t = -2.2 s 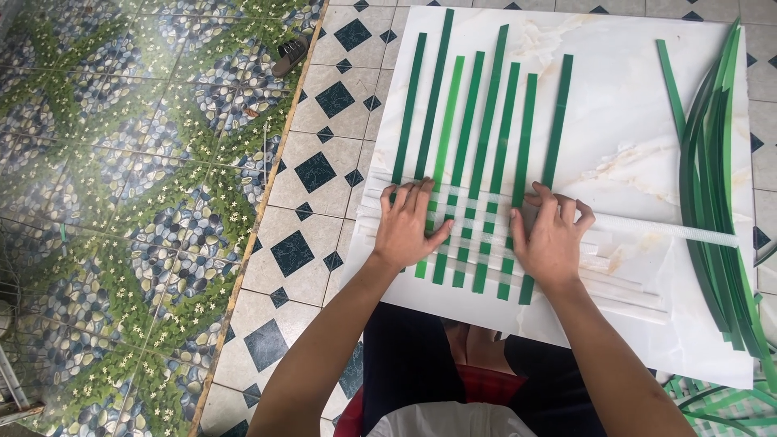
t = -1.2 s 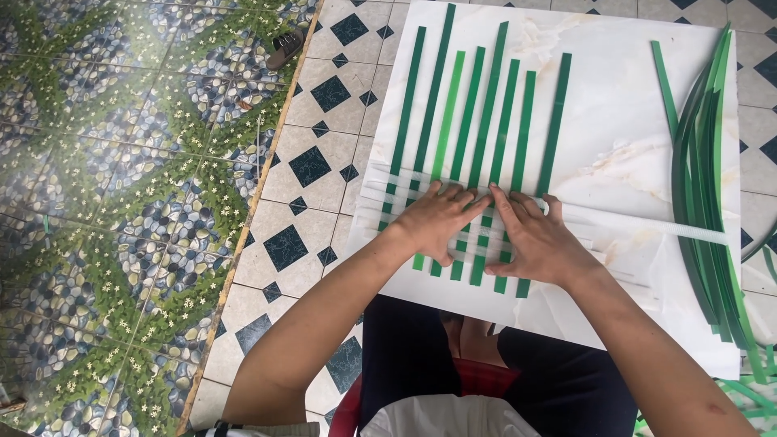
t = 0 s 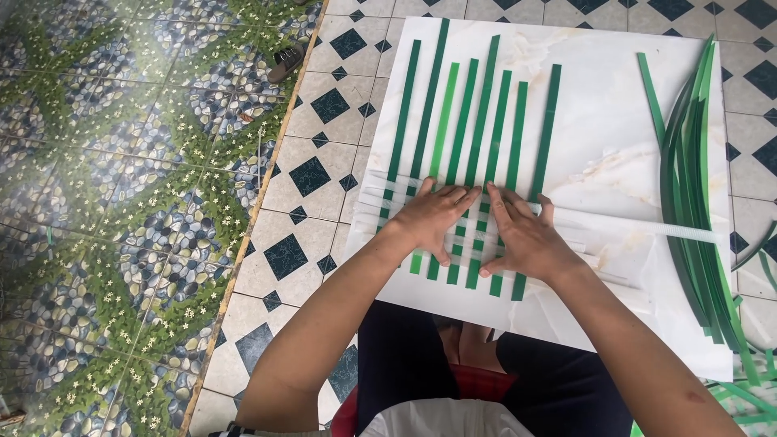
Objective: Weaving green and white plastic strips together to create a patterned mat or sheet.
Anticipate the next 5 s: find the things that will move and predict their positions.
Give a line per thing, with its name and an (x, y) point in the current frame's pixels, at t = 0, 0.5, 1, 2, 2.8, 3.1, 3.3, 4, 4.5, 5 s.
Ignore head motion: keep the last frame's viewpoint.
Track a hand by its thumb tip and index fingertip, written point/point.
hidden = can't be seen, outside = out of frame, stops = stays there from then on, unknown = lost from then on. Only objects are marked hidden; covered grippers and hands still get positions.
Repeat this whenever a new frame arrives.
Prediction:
left hand: (446, 264)/(478, 189) (447, 267)/(477, 194) (449, 269)/(481, 194) (395, 259)/(417, 162) (387, 265)/(422, 173) stops
right hand: (479, 277)/(491, 186) (523, 290)/(544, 189) (508, 294)/(526, 191) (515, 289)/(531, 187) (509, 291)/(526, 191) stops

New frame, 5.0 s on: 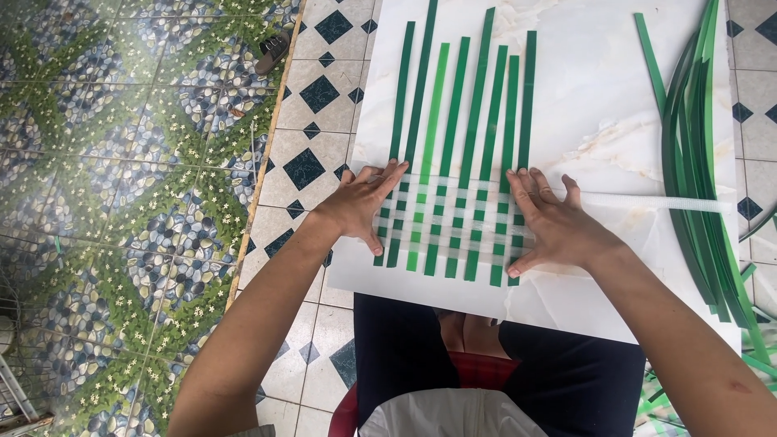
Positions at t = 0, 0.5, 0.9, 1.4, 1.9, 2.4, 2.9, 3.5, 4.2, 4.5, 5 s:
right hand: (500, 280)/(512, 173) (501, 282)/(510, 184) (506, 276)/(510, 197) (523, 255)/(524, 183) (523, 258)/(522, 178) (521, 262)/(531, 175) (517, 283)/(528, 178) (515, 282)/(522, 169) (518, 278)/(521, 169) (521, 276)/(525, 168) (520, 277)/(528, 169)

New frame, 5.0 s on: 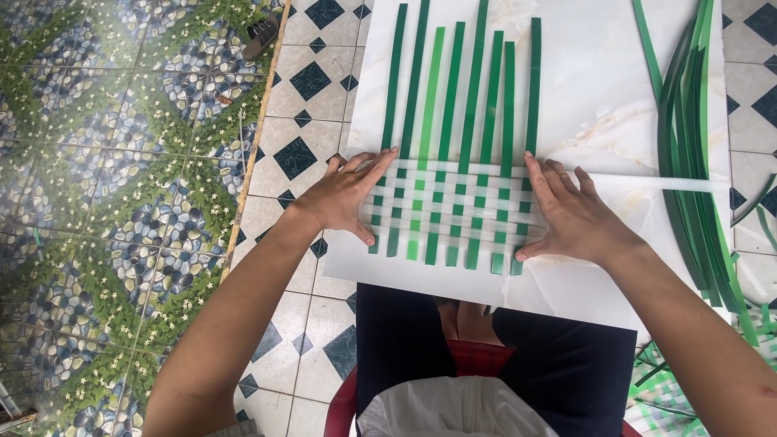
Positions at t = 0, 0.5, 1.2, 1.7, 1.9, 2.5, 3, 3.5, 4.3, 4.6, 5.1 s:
dark green plastic strip: hidden hidden hidden hidden hidden hidden hidden hidden outside (666, 162) (566, 153)
bundle of green plastic strips: (684, 144) (684, 144) (684, 144) (692, 129) (689, 128) (687, 130) (688, 134) (686, 133) (684, 153) stops
left hand: (370, 249)/(396, 149) (367, 225)/(338, 126) (478, 363)/(482, 336) (479, 351)/(484, 340) (478, 349)/(484, 336) (477, 348)/(483, 335) (480, 347)/(485, 336) (479, 347)/(484, 337) (478, 348)/(484, 338) (474, 344)/(480, 335) (475, 341)/(481, 332)
right hand: (518, 264)/(527, 156) (529, 241)/(559, 140) (776, 244)/(753, 239) (680, 225)/(711, 217) (665, 232)/(723, 217) (665, 235)/(694, 231) (669, 240)/(687, 236) (686, 234)/(689, 236) outside (620, 256)/(621, 269) (576, 229)/(579, 224)

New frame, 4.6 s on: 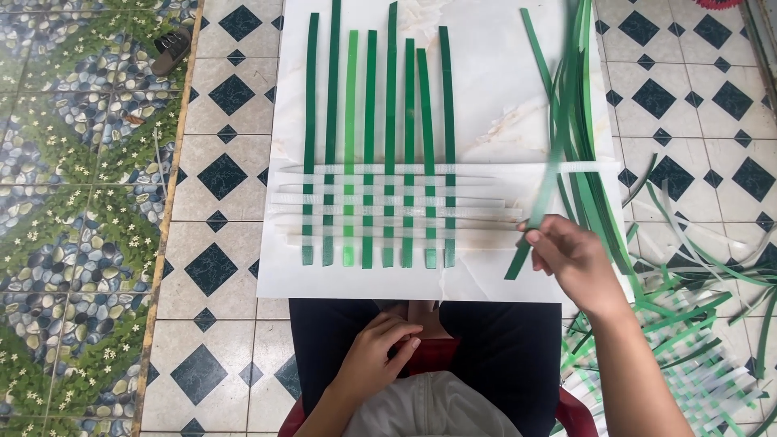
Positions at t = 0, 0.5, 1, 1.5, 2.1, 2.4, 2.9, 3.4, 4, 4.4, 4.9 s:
dark green plastic strip: (557, 148) (478, 148) (475, 154) (477, 145) (472, 155) (442, 276) (404, 268) (438, 276) (402, 303) (417, 306) (488, 314)
left hand: (417, 340)/(422, 330) (417, 337)/(422, 327) (416, 337)/(421, 327) (417, 337)/(423, 327) (394, 300)/(409, 266) (401, 254)/(403, 219) (394, 279)/(395, 271) (440, 324)/(437, 315) (364, 290)/(370, 277) (360, 274)/(363, 261) (449, 297)/(454, 292)
right hand: (532, 236)/(535, 248) (495, 217)/(497, 212) (480, 225)/(489, 231) (474, 218)/(487, 222) (505, 287)/(500, 287) (547, 365)/(549, 377) (495, 340)/(498, 368) (479, 345)/(452, 342) (517, 363)/(515, 389) (519, 362)/(517, 388) (558, 372)/(549, 382)

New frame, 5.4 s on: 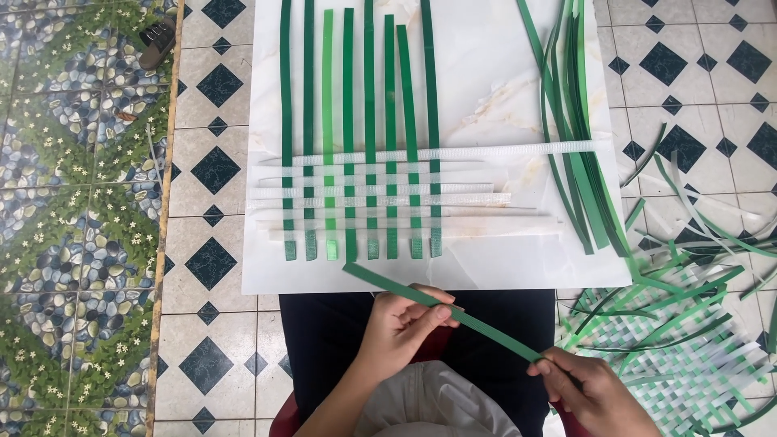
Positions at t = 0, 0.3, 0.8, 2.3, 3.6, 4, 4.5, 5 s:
dark green plastic strip: (467, 320) (518, 368) (523, 346) (555, 320) (566, 330) (563, 331) (548, 320) (549, 315)
left hand: (453, 316)/(462, 306) (512, 403)/(513, 386) (509, 347)/(508, 333) (460, 242)/(466, 223) (439, 237)/(463, 234) (437, 236)/(463, 234) (435, 238)/(467, 224) (441, 237)/(466, 216)
right hand: (543, 367)/(528, 372) (546, 325)/(538, 323) (537, 355)/(533, 360) (550, 314)/(550, 313) (552, 299)/(546, 324) (545, 299)/(542, 327) (533, 296)/(533, 309) (538, 297)/(538, 302)

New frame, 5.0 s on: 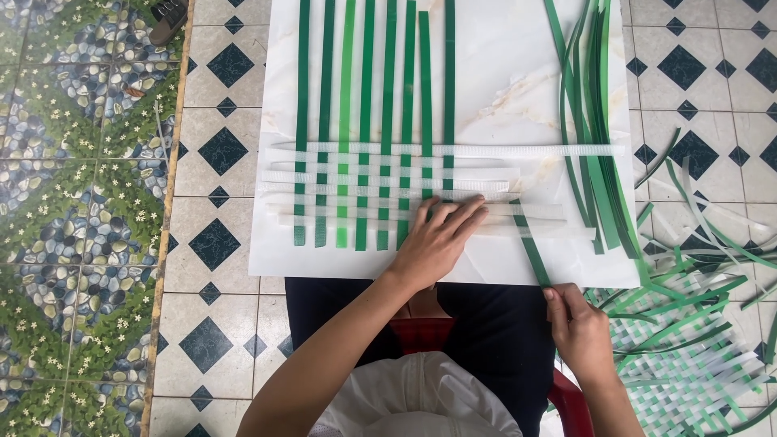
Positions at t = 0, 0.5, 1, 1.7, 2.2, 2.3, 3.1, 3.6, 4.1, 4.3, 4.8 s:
dark green plastic strip: (560, 316) (565, 309) (555, 309) (540, 303) (534, 302) (534, 301) (546, 294) (524, 292) (515, 288) (517, 286) (528, 284)
left hand: (456, 231)/(483, 211) (455, 233)/(481, 213) (458, 232)/(481, 213) (460, 234)/(480, 208) (459, 233)/(475, 202) (458, 232)/(475, 201) stops
right hand: (550, 297)/(550, 302) (548, 274)/(549, 301) (541, 275)/(539, 302) (526, 261)/(522, 284) (522, 270)/(525, 283) (521, 270)/(525, 283) (537, 258)/(532, 274) (520, 245)/(511, 268) (508, 257)/(509, 262) (511, 253)/(511, 259) (524, 246)/(513, 253)

